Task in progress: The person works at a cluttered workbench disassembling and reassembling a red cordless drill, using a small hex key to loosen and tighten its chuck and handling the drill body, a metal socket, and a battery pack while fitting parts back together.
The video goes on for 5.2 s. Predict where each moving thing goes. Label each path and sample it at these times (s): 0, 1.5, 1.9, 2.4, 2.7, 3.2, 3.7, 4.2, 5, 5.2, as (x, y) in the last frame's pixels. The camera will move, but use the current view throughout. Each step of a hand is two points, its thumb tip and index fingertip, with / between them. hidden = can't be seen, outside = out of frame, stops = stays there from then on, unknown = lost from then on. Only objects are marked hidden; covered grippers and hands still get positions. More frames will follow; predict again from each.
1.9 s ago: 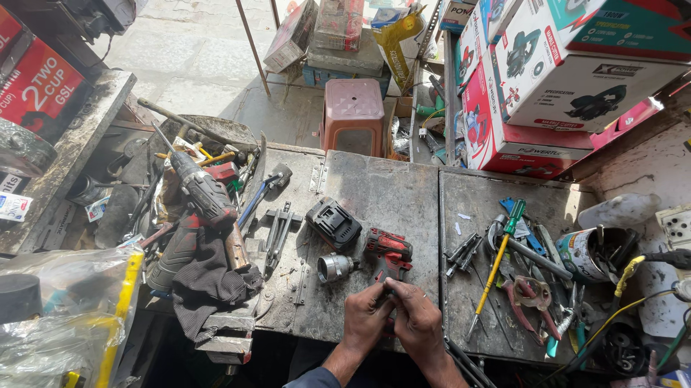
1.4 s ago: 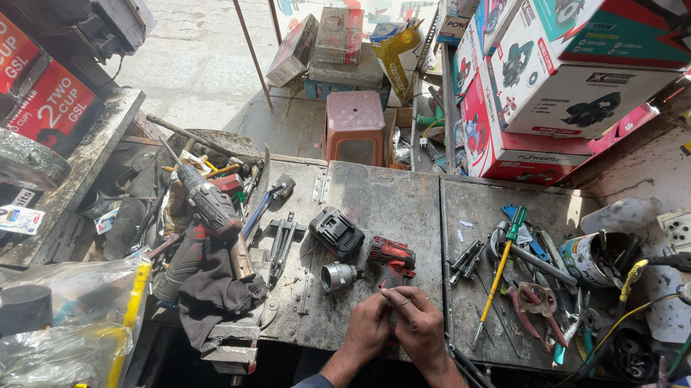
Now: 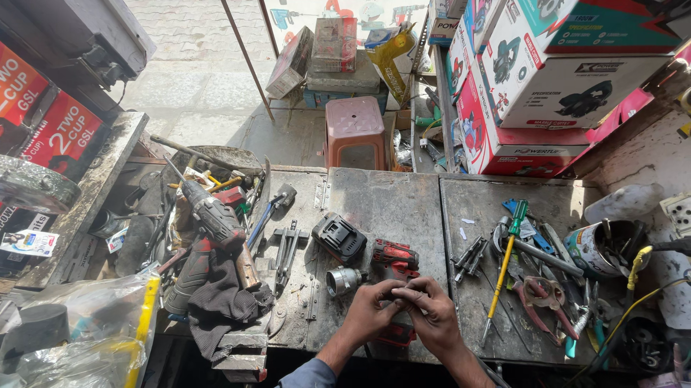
small blue-handled hex driver: hidden hidden (396, 295) (405, 296) (409, 294) (439, 294) (439, 296) (432, 296) (424, 295) (416, 296)
left hand: (403, 303)/(407, 288) (398, 300)/(404, 289) (397, 304)/(394, 289) (398, 300)/(396, 297) (397, 300)/(394, 298) (400, 309)/(399, 306) (405, 301)/(404, 303) (366, 280)/(366, 285) (376, 297)/(369, 287) (402, 334)/(371, 303)
right hand: (401, 304)/(394, 289) (412, 300)/(398, 285) (409, 298)/(399, 286) (414, 303)/(404, 285) (416, 298)/(412, 281) (451, 295)/(451, 283) (450, 297)/(451, 286) (443, 298)/(442, 286) (433, 298)/(435, 284) (421, 300)/(423, 285)

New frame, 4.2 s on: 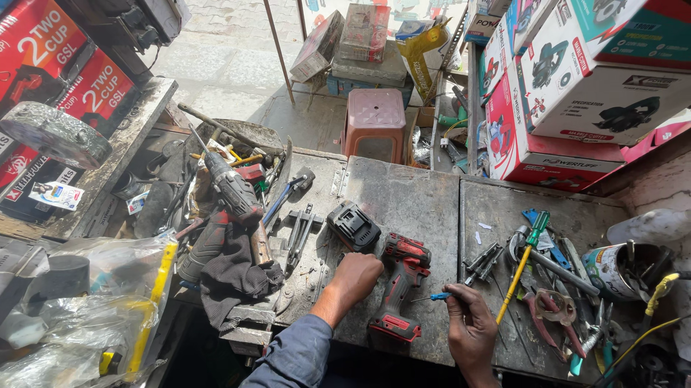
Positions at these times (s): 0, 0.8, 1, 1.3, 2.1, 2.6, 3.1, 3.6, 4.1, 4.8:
small blue-handled hex driver: (437, 296) (430, 295) (422, 294) (422, 299) (449, 313) (438, 316) (433, 318) (459, 321) (451, 338) (446, 358)
red cordless drill body: (397, 285) (397, 285) (397, 285) (393, 278) (403, 268) (405, 267) (405, 266) (405, 261) (427, 230) (432, 227)
left hand: (372, 272)/(371, 277) (381, 290)/(375, 279) (403, 329)/(375, 296) (424, 343)/(388, 301) (421, 332)/(386, 293) (421, 332)/(385, 293) (423, 333)/(388, 284) (417, 333)/(386, 287) (404, 350)/(378, 298) (398, 364)/(371, 310)
right hand: (448, 300)/(449, 288) (438, 298)/(442, 285) (426, 298)/(430, 284) (427, 302)/(430, 287) (450, 316)/(456, 305) (431, 321)/(443, 310) (437, 324)/(436, 311) (464, 323)/(472, 312) (457, 343)/(468, 331) (453, 361)/(462, 350)

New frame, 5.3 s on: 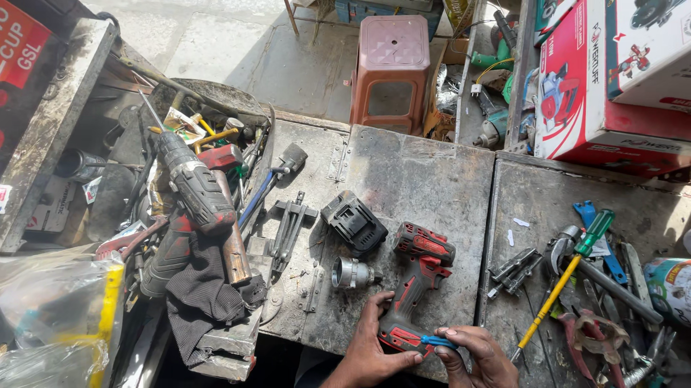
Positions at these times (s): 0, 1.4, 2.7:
small blue-handled hex driver: (434, 341) (462, 268) hidden
red cordless drill body: (411, 289) (414, 286) (409, 250)
left hand: (420, 358)/(392, 293) (422, 354)/(393, 285) (414, 267)/(404, 247)
right hand: (439, 346)/(450, 332) (465, 271)/(478, 261) (411, 254)/(421, 245)

